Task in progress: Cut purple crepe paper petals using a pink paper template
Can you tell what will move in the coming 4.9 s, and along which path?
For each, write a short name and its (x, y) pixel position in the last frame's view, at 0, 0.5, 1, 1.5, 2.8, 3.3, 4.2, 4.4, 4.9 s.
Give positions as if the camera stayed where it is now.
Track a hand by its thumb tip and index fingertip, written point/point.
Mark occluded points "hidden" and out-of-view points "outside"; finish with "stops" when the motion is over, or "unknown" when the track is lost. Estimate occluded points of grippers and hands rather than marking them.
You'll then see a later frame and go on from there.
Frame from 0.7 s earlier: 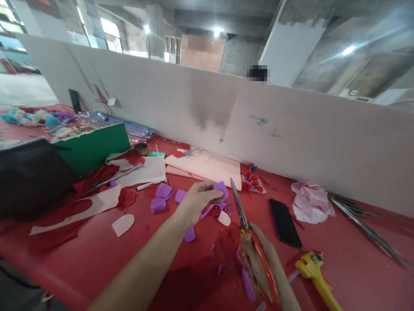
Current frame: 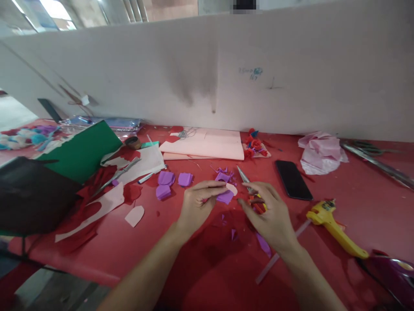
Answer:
small pink petal template: (231, 188) (230, 188) (230, 188) (230, 188) (230, 188) (230, 188) (222, 177) (205, 172) (226, 191)
purple crepe petal stack: (225, 198) (232, 198) (232, 199) (233, 199) (196, 207) (200, 213) stops
left hand: (216, 194)/(230, 190) (228, 194)/(233, 199) (229, 196)/(230, 199) (228, 198)/(225, 198) (189, 199)/(187, 202) (208, 197)/(208, 182) (218, 175)/(219, 172) (203, 172)/(202, 168) (222, 188)/(223, 184)
right hand: (246, 198)/(245, 187) (236, 202)/(237, 199) (236, 203)/(239, 195) (237, 199)/(235, 201) (243, 198)/(244, 197) (256, 208)/(257, 202) (246, 197)/(243, 191) (237, 196)/(237, 192) (234, 197)/(238, 190)

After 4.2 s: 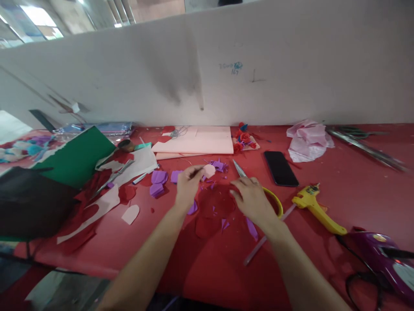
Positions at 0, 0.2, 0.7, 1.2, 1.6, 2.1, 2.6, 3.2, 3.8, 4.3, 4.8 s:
small pink petal template: (209, 171) (192, 168) (210, 183) (205, 181) (207, 182) (202, 187) stops
red crepe petal: hidden hidden (219, 186) (244, 177) (247, 180) (241, 185) (235, 189) (237, 181) (235, 179) (247, 175) (238, 180)
red crepe petal: (207, 226) (207, 226) (207, 226) (207, 226) (207, 226) (207, 226) (183, 217) (154, 206) (143, 180) (142, 185) (142, 185)
left hand: (205, 169)/(206, 167) (190, 167)/(190, 164) (209, 181)/(210, 177) (204, 179)/(207, 176) (223, 199)/(222, 194) (191, 180)/(196, 181) (199, 229)/(203, 226) (154, 210)/(154, 199) (144, 186)/(142, 175) (220, 199)/(220, 197) (162, 185)/(169, 180)
right hand: (234, 188)/(231, 182) (227, 188)/(227, 184) (220, 188)/(225, 181) (235, 183)/(236, 181) (241, 183)/(245, 191) (236, 188)/(239, 187) (235, 189)/(237, 187) (232, 186)/(235, 181) (232, 186)/(234, 181) (237, 179)/(238, 175) (232, 184)/(233, 180)

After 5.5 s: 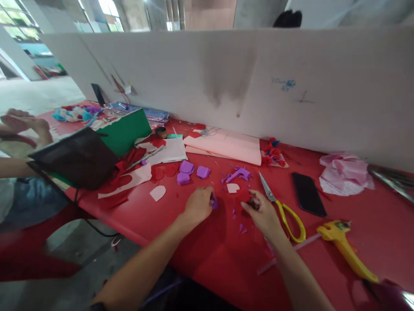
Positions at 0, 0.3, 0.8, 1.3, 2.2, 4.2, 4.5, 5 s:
folded purple crepe paper: (238, 175) (238, 175) (250, 181) (245, 180) (245, 180) (245, 180) (245, 180) (240, 179)
purple crepe petal stack: (213, 202) (212, 193) (210, 178) stops
red crepe petal: (249, 198) (251, 197) (273, 188) (270, 189) (263, 190) hidden (258, 194) (259, 190)
left hand: (209, 200)/(214, 198) (215, 177)/(220, 169) (247, 175)/(249, 177) (224, 191)/(229, 187) (229, 190)/(232, 184) (241, 184)/(235, 185) (241, 185)/(236, 186) (238, 183)/(237, 186)
right hand: (243, 202)/(245, 193) (245, 199)/(250, 191) (267, 190)/(272, 185) (264, 192)/(268, 185) (261, 194)/(260, 190) unknown

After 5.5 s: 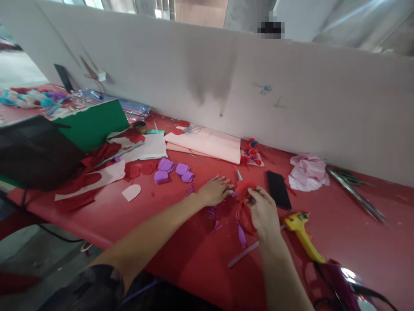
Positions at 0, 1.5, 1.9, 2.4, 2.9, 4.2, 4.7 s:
small pink petal template: hidden (201, 204) (200, 205) (165, 200) (126, 194) hidden hidden
left hand: (232, 193)/(235, 189) (179, 204)/(184, 194) (196, 209)/(201, 205) (203, 210)/(199, 213) (122, 194)/(130, 189) (212, 200)/(219, 188) unknown
right hand: (248, 190)/(249, 190) (209, 198)/(210, 198) (210, 203)/(211, 204) (219, 192)/(216, 189) (223, 192)/(227, 187) (265, 210)/(262, 204) unknown

